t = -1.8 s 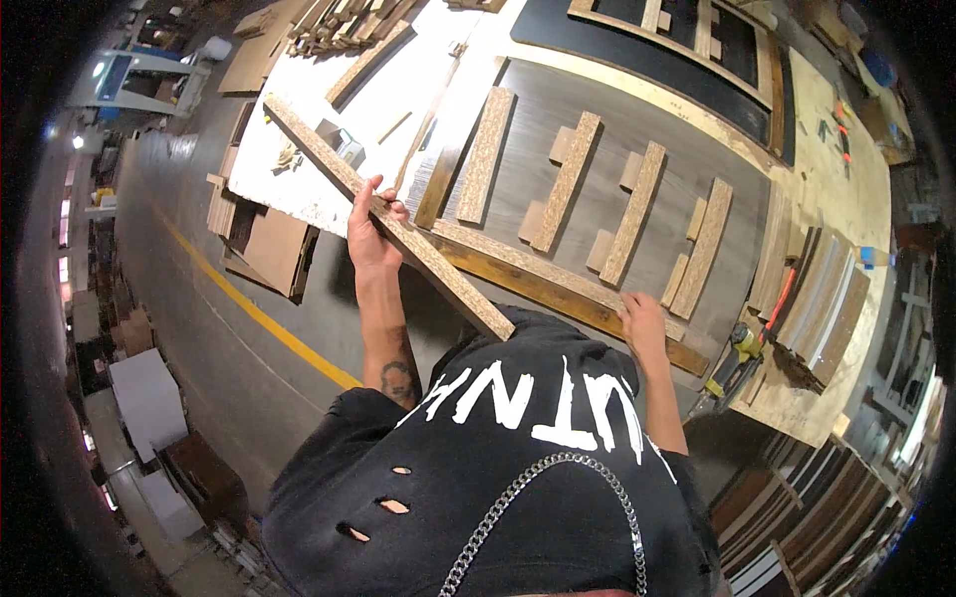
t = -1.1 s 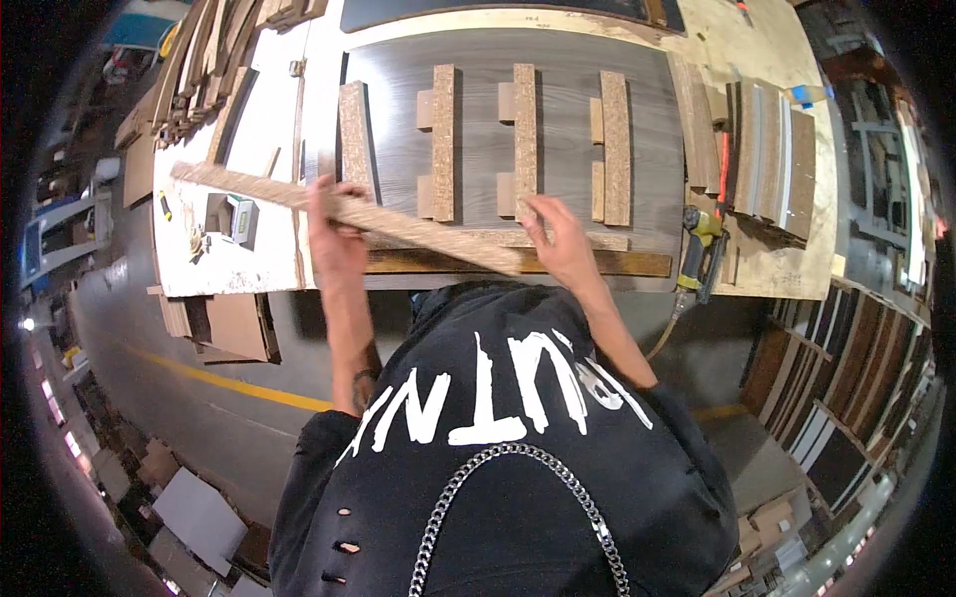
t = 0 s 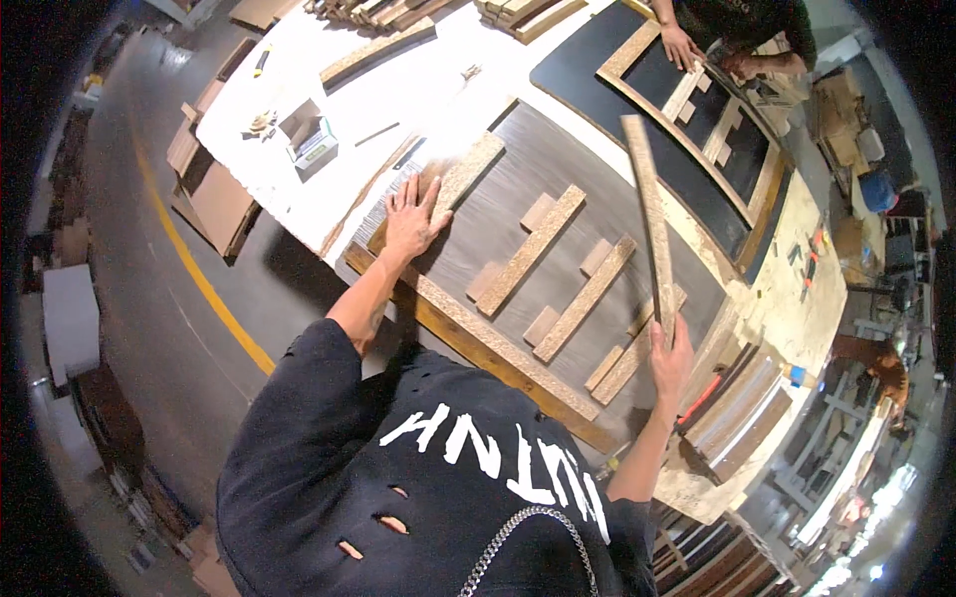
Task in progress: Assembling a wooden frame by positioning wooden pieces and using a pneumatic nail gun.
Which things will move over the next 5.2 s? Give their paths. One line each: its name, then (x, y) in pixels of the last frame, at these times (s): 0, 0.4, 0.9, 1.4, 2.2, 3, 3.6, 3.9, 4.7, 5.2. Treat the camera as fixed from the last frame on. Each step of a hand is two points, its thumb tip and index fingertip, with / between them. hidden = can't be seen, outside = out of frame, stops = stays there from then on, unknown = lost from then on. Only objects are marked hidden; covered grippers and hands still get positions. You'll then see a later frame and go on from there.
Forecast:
long particleboard strip: (654, 224) (626, 194) (606, 211) (600, 212) (603, 214) (609, 225) stops
particleboard crosspiece with two blocks: (635, 351) (635, 351) (635, 351) (635, 351) (638, 358) (650, 340) (654, 334) (652, 335) (639, 354) (645, 350)
left hand: (449, 213)/(436, 179) (447, 215)/(435, 181) (452, 216)/(438, 181) (443, 210)/(428, 176) (620, 251)/(631, 223) (621, 259)/(627, 229) (617, 259)/(626, 230) (616, 259)/(634, 238) (639, 262)/(642, 237) (634, 263)/(637, 235)
right hand: (658, 324)/(673, 312) (650, 227)/(655, 206) (624, 232)/(625, 212) (628, 237)/(647, 216) (654, 296)/(692, 306) (651, 300)/(677, 308) (651, 300)/(676, 307) (649, 300)/(674, 308) (652, 294)/(677, 301) (649, 293)/(674, 300)

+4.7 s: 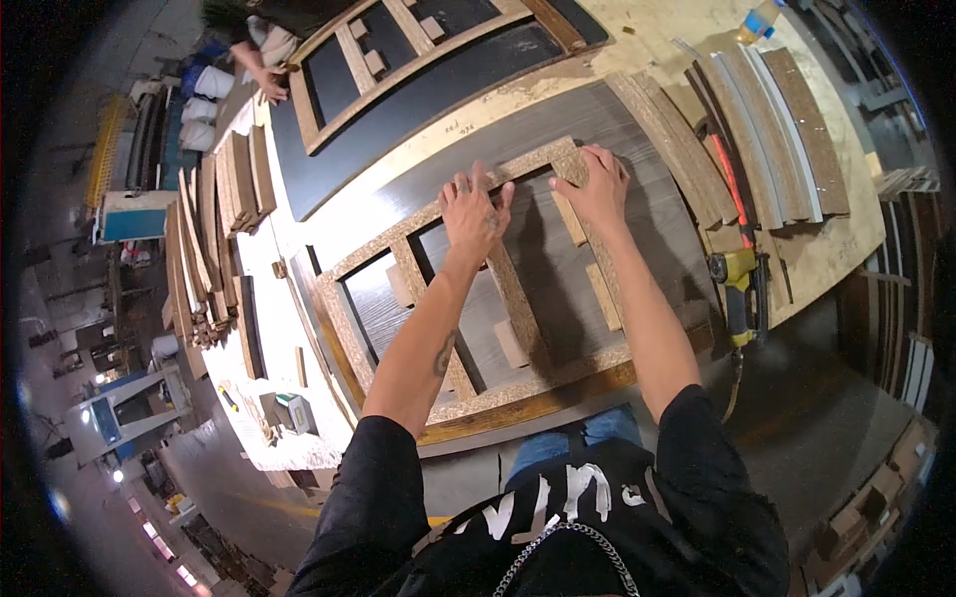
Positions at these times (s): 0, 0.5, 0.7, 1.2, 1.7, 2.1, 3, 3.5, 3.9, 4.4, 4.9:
left hand: (505, 187)/(480, 170) (507, 192)/(478, 174) (504, 200)/(479, 177) (508, 205)/(483, 178) (512, 205)/(485, 177) (501, 206)/(473, 175) (534, 169)/(527, 156) (533, 175)/(527, 158) (533, 177)/(526, 160) (533, 180)/(523, 160) (568, 192)/(520, 164)
right hand: (556, 183)/(584, 150) (550, 188)/(576, 157) (553, 189)/(577, 158) (554, 192)/(579, 158) (560, 193)/(583, 156) (555, 198)/(579, 155) (565, 203)/(581, 157) (560, 203)/(580, 160) (561, 200)/(579, 164) (560, 198)/(577, 161) (602, 184)/(599, 169)

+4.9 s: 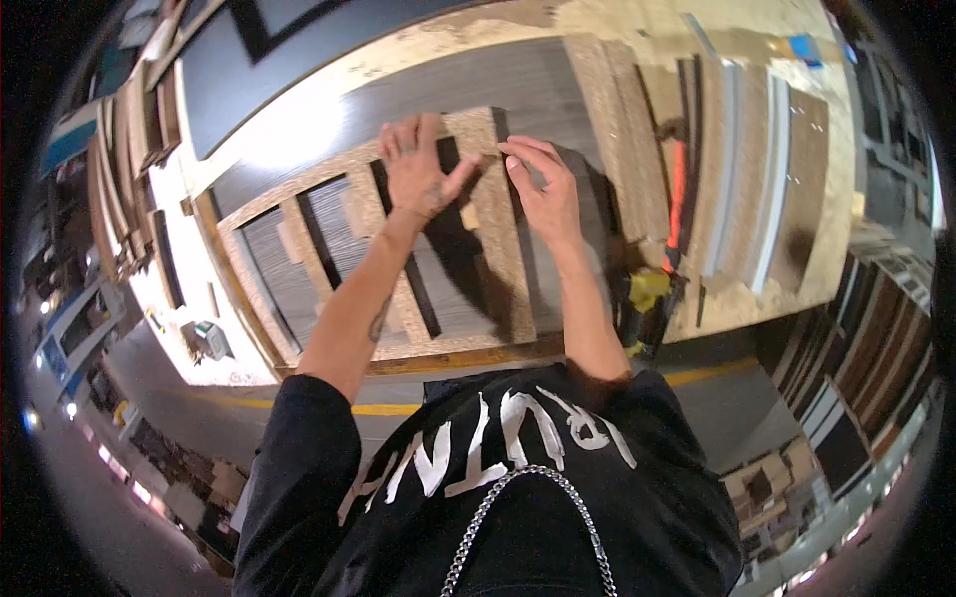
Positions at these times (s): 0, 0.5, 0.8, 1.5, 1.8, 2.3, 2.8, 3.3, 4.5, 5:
yellow pneumatic nail gun: (645, 301) (650, 298) (671, 321) (541, 124) (528, 113) (540, 113) (535, 113) (527, 116) (542, 105) (539, 106)
right hand: (519, 171)/(523, 151) (627, 306)/(680, 284) (646, 333)/(680, 300) (558, 157)/(553, 126) (553, 139)/(541, 111) (566, 141)/(550, 108) (560, 142)/(547, 111) (554, 139)/(543, 113) (561, 149)/(569, 100) (560, 144)/(561, 102)

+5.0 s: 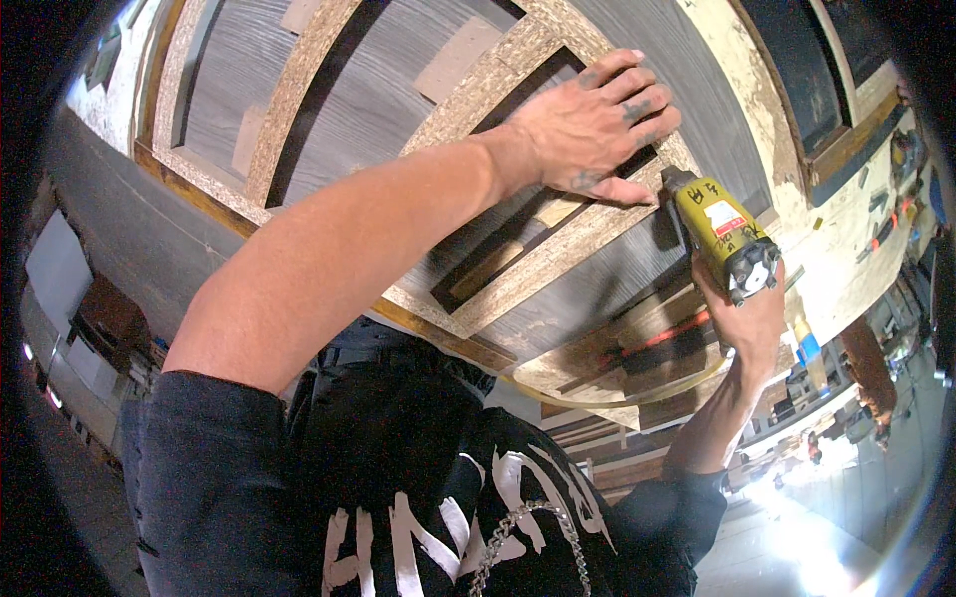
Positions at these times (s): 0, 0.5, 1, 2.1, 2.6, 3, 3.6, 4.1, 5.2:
yellow pneumatic nail gun: (724, 236) (718, 232) (724, 230) (531, 412) (523, 407) (509, 412) (526, 380) (512, 389) (516, 382)
left hand: (655, 197)/(669, 114) (653, 192)/(668, 110) (656, 194)/(669, 114) (638, 186)/(663, 102) (471, 287)/(506, 275) (474, 283)/(506, 271) stops
right hand: (693, 268)/(726, 241) (695, 269)/(715, 241) (695, 256)/(731, 240) (515, 422)/(544, 397) (495, 419)/(533, 399) (487, 424)/(524, 408) (498, 396)/(526, 382) (486, 402)/(514, 387) (493, 391)/(505, 382)

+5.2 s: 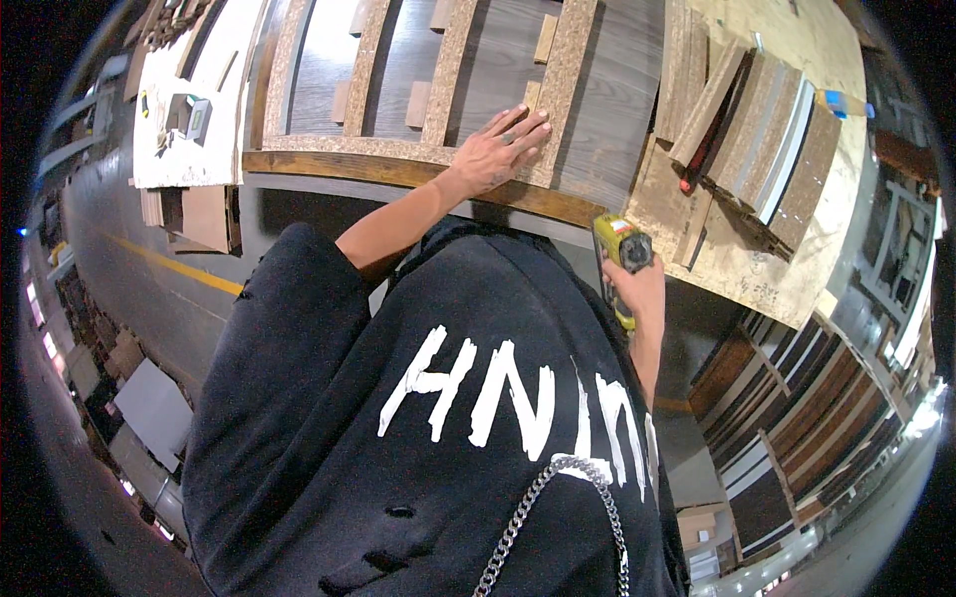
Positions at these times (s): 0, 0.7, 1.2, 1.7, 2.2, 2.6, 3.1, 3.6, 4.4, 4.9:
yellow pneumatic nail gun: (623, 246) (595, 196) (603, 200) (598, 200) (603, 204) (590, 194) (588, 182) (587, 180) (579, 177) (575, 175)
right hand: (605, 261)/(615, 259) (583, 209)/(578, 204) (587, 214)/(584, 205) (586, 215)/(584, 208) (587, 217)/(591, 211) (590, 207)/(588, 186) (591, 200)/(587, 181) (593, 200)/(588, 180) (584, 196)/(579, 179) (578, 191)/(578, 173)

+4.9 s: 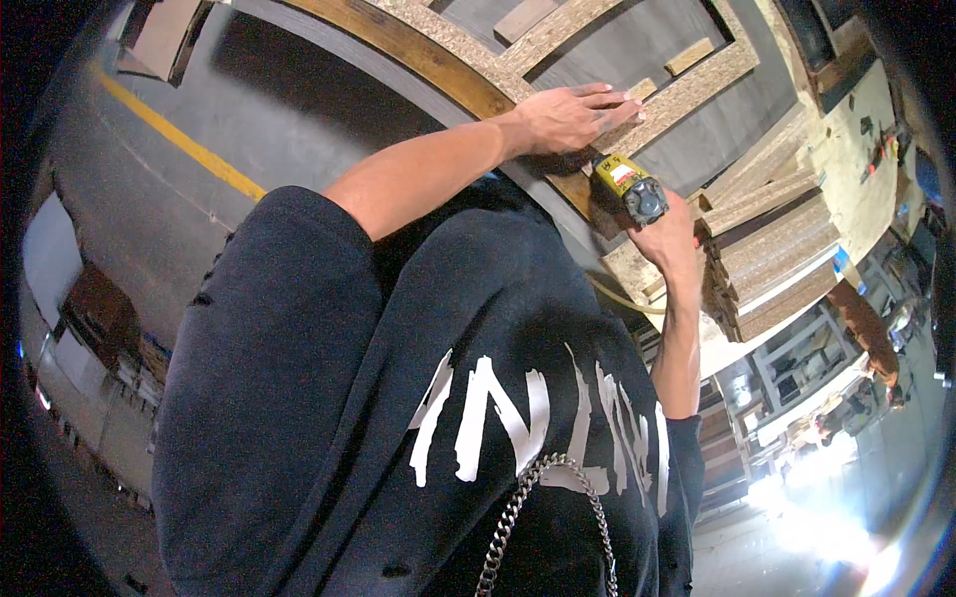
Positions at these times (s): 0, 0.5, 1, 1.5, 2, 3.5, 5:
yellow pneumatic nail gun: (629, 188) (630, 184) (722, 242) (818, 352) (790, 303) (620, 238) (654, 193)
left hand: (595, 124)/(636, 108) (599, 128)/(640, 111) (607, 132)/(644, 112) (765, 322)/(803, 314) (759, 317)/(786, 328) outside unknown
right hand: (625, 206)/(631, 186) (624, 205)/(628, 189) (696, 255)/(709, 224) (784, 342)/(817, 288) (752, 309)/(764, 263) (580, 230)/(644, 231) (608, 172)/(635, 169)

